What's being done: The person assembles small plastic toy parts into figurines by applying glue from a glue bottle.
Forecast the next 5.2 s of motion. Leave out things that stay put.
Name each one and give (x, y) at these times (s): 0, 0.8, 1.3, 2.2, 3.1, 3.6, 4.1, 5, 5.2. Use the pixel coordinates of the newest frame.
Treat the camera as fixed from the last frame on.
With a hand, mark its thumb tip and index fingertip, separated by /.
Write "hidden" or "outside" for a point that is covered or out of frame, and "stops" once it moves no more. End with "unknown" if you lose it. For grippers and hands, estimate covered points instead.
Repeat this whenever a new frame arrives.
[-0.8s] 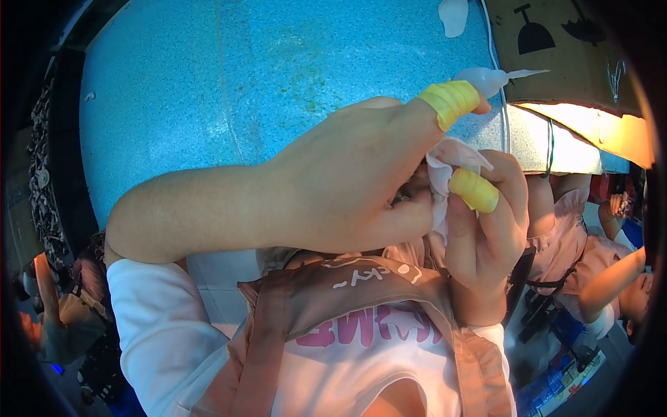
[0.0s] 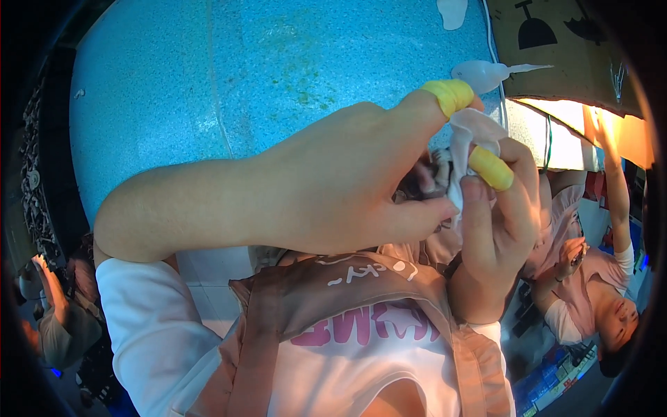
small plastic toy figurine: (426, 175) (419, 183) (434, 180) (384, 151) hidden hidden hidden hidden hidden
white wiping cloth: (466, 141) (492, 193) (482, 103) (423, 119) (438, 170) (404, 162) outside outside outside
translucent needle-tip glue bottle: (482, 75) (482, 75) (482, 75) (482, 75) (482, 75) (482, 75) (468, 82) hidden hidden
left hand: (437, 217)/(459, 115) (386, 205)/(448, 112) (431, 230)/(465, 139) (412, 182)/(416, 93) (485, 340)/(524, 329) (403, 165)/(404, 110) outside (263, 71)/(269, 47) (242, 114)/(239, 89)
right hand: (467, 178)/(474, 155) (491, 192)/(491, 164) (472, 134)/(474, 115) (400, 140)/(418, 136) (422, 178)/(433, 173) (402, 168)/(434, 133) (444, 104)/(476, 64) unknown

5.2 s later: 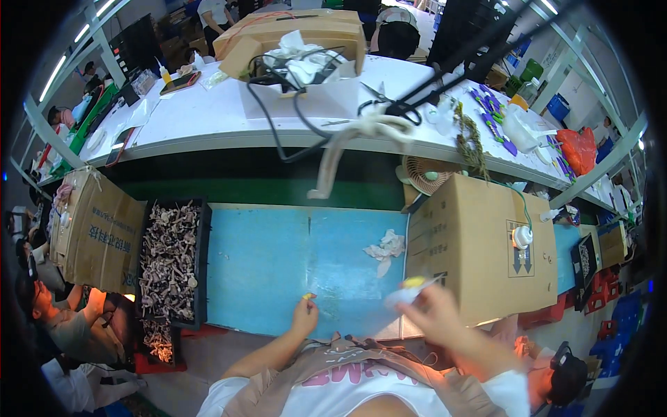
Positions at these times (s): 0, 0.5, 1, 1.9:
translucent needle-tip glue bottle: (401, 298) (409, 109) (415, 114) hidden
left hand: (312, 306)/(312, 296) (289, 294)/(289, 284) (308, 298)/(310, 287) (373, 331)/(370, 329)
right hand: (399, 304)/(402, 286) (398, 116)/(412, 114) (359, 318)/(360, 313) (386, 327)/(382, 322)

